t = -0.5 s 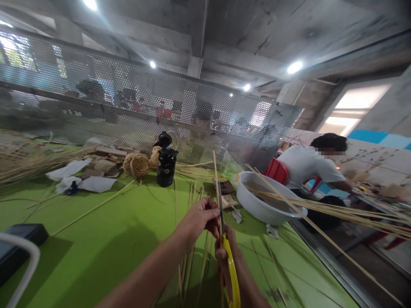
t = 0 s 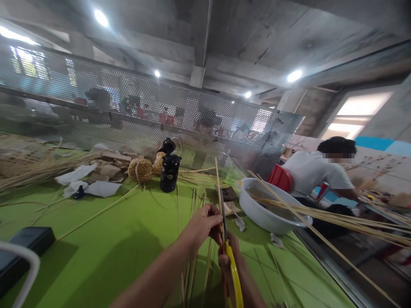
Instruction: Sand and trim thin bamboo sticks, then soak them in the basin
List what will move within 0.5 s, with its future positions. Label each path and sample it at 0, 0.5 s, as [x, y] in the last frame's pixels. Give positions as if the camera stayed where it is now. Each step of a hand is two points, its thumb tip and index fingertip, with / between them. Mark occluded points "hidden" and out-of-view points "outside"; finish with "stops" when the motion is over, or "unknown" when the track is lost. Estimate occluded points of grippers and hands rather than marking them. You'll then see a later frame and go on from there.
red and yellow handled scissors: [227, 246] [217, 251]
thin bamboo stick: [221, 210] [206, 202]
left hand: [228, 215]/[219, 217] [199, 184]/[199, 189]
right hand: [220, 255]/[220, 232] [212, 258]/[212, 240]

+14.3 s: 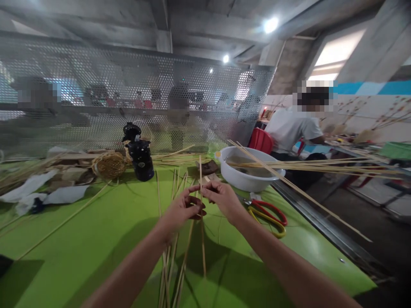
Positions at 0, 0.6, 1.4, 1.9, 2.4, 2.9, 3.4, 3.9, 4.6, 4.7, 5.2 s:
thin bamboo stick: [202, 214] [189, 202] [174, 199] [178, 199] [183, 198] [197, 198] [195, 198] [198, 199] [202, 201] stops
small white sandpaper piece: hidden hidden hidden [218, 187] [219, 179] [201, 186] [190, 193] [192, 194] [204, 184] [205, 184] [199, 191]
left hand: [206, 206]/[202, 189] [193, 196]/[192, 195] [181, 189]/[179, 188] [184, 192]/[182, 188] [188, 194]/[186, 190] [203, 198]/[197, 202] [201, 200]/[195, 194] unknown
right hand: [202, 191]/[204, 194] [220, 183]/[220, 186] [222, 185]/[215, 183] [224, 180]/[222, 182] [227, 173]/[224, 175] [211, 184]/[207, 186] [200, 194]/[202, 193] [205, 189]/[204, 196] [215, 182]/[214, 189] [216, 180]/[216, 187] [210, 188]/[207, 193]

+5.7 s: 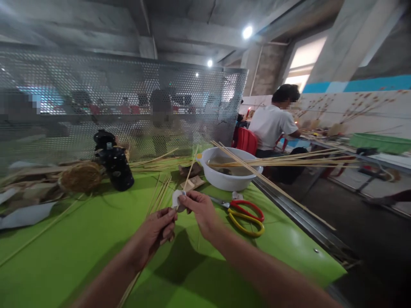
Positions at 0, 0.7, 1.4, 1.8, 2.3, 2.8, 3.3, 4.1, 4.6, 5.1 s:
thin bamboo stick: [176, 210] [177, 214] [177, 211] [178, 213] [181, 213] [179, 216] [173, 223] [176, 219] [181, 213] [184, 208]
small white sandpaper piece: [179, 200] [181, 198] [181, 197] [186, 192] [191, 191] [190, 191] [180, 204] [181, 202] [193, 192] [195, 189]
right hand: [179, 197]/[180, 204] [182, 197]/[183, 203] [182, 197]/[182, 204] [186, 193]/[186, 199] [188, 192]/[189, 196] [187, 193]/[189, 199] [182, 198]/[184, 205] [182, 199]/[185, 206] [190, 190]/[192, 196] [190, 192]/[191, 198]

